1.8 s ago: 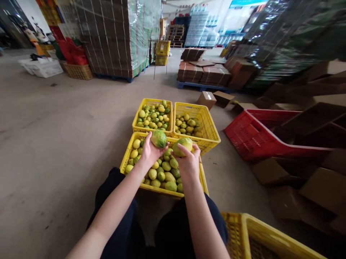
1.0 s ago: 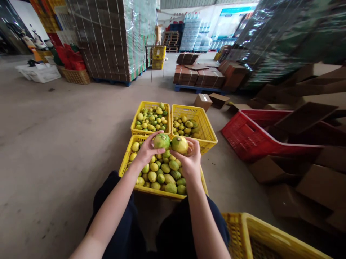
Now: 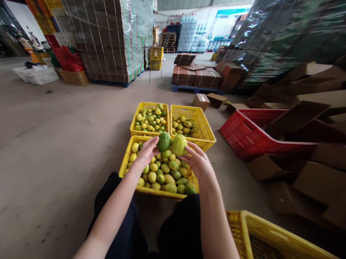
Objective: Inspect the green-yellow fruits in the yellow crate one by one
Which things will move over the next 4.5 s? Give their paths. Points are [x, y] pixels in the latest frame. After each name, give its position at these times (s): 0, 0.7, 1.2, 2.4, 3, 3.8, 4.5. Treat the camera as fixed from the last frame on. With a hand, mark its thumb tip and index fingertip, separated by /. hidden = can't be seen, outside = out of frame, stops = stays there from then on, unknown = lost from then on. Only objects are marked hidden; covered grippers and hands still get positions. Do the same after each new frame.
green fruit with a pale yellow side: [164, 142] [158, 142] [160, 142] [161, 143] [159, 143] [150, 143] [151, 146]
large yellow fruit: [179, 145] [172, 146] [176, 145] [178, 145] [175, 145] [169, 150] [172, 153]
left hand: [161, 137]/[161, 139] [156, 136]/[160, 137] [155, 134]/[158, 136] [156, 139]/[156, 139] [153, 138]/[157, 137] [145, 135]/[154, 140] [148, 133]/[156, 138]
right hand: [185, 146]/[184, 142] [171, 148]/[170, 145] [172, 147]/[175, 142] [175, 146]/[176, 143] [174, 148]/[176, 143] [174, 140]/[166, 145] [175, 141]/[169, 144]

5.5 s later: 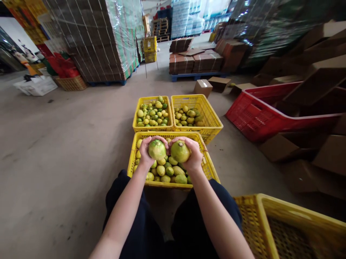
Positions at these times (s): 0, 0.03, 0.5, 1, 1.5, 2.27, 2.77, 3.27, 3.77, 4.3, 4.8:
green fruit with a pale yellow side: [157, 150] [157, 150] [157, 150] [155, 144] [156, 143] [156, 141] [159, 147] [158, 151] [173, 142] [175, 139] [181, 143]
large yellow fruit: [180, 151] [180, 151] [179, 151] [183, 145] [178, 144] [177, 144] [174, 137] [157, 135] [157, 142] [152, 138] [157, 141]
left hand: [152, 135]/[163, 143] [152, 136]/[163, 144] [154, 137]/[162, 142] [153, 133]/[156, 135] unknown
right hand: [183, 138]/[173, 143] [183, 139]/[173, 144] [182, 139]/[172, 143] [188, 134]/[182, 134] [180, 137]/[177, 137] [180, 136]/[175, 138] [171, 136]/[175, 127] [151, 159]/[153, 141] [167, 149]/[176, 133] [176, 141]/[177, 132] [186, 136]/[179, 130]

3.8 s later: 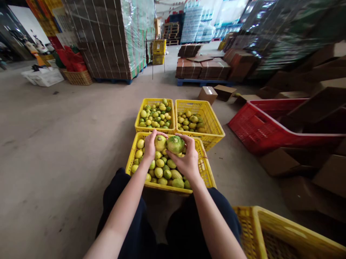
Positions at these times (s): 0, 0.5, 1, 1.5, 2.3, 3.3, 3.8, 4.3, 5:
green fruit with a pale yellow side: [175, 145] [177, 142] [183, 146] [184, 150] [164, 164] hidden hidden hidden hidden
large yellow fruit: [160, 142] [154, 138] [158, 140] [162, 141] [153, 139] [135, 140] [142, 154] [180, 118] [194, 120]
left hand: [153, 130]/[158, 132] [145, 129]/[155, 129] [154, 133]/[162, 126] [156, 137]/[159, 131] [142, 139]/[143, 131] [117, 138]/[119, 131] [141, 154]/[141, 153] [179, 108]/[180, 107] [155, 153]/[156, 150]
right hand: [169, 151]/[179, 136] [178, 144]/[180, 135] [189, 140]/[182, 133] [191, 141]/[188, 138] [168, 156]/[166, 155] unknown

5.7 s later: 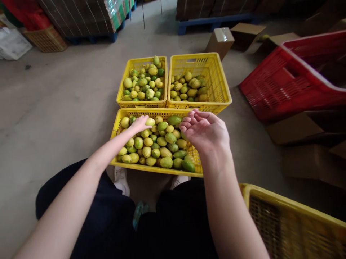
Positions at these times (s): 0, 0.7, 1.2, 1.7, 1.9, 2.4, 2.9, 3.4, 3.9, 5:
large light-green fruit: [150, 122] [104, 128] [100, 122] [98, 121] [104, 121] [123, 130] [121, 144] [114, 151] [125, 124] [118, 130]
small yellow fruit: hidden hidden hidden hidden [131, 111] [168, 123] [161, 126] [161, 132] [145, 111] [129, 114]
left hand: [151, 127]/[149, 120] [98, 113]/[111, 113] [95, 106]/[102, 109] [93, 105]/[96, 105] [100, 105]/[102, 106] [119, 108]/[125, 113] [120, 125]/[126, 133] [111, 131]/[126, 147] [118, 112]/[123, 108] [105, 110]/[122, 100]
right hand: [196, 114]/[199, 110] [184, 124]/[188, 118] unknown

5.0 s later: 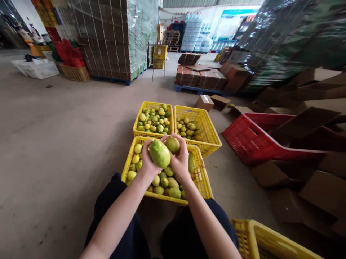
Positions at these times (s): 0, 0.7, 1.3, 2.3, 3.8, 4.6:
large light-green fruit: [159, 154] [158, 153] [185, 148] [173, 162] [178, 154] [189, 147]
small yellow fruit: [172, 145] [161, 150] [152, 154] [145, 163] [158, 155] [163, 145]
left hand: [152, 138]/[165, 134] [156, 139]/[161, 138] [152, 144]/[153, 144] [145, 154]/[148, 154] [158, 147]/[163, 149] [173, 151]/[161, 138]
right hand: [165, 147]/[171, 136] [150, 164]/[158, 143] [181, 147]/[186, 140] [172, 160]/[172, 155] [178, 145]/[174, 145] [178, 153]/[194, 139]

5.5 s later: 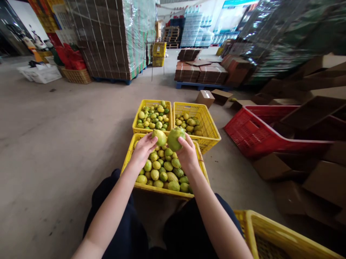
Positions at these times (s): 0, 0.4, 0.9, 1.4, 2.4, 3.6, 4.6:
large light-green fruit: [176, 139] [176, 139] [172, 143] [176, 143] [174, 141] [169, 145] [167, 145]
small yellow fruit: [159, 137] [162, 140] [157, 142] [161, 142] [159, 138] [155, 143] [149, 146]
left hand: [160, 137]/[155, 133] [158, 138]/[157, 133] [165, 141]/[160, 139] [160, 138]/[156, 140] [161, 139]/[156, 134] [154, 136]/[158, 143] [149, 132]/[155, 139]
right hand: [177, 138]/[180, 133] [180, 134]/[179, 133] [172, 136]/[174, 140] [182, 135]/[179, 136] [174, 146]/[174, 131] [171, 133]/[165, 140] [168, 135]/[166, 134]

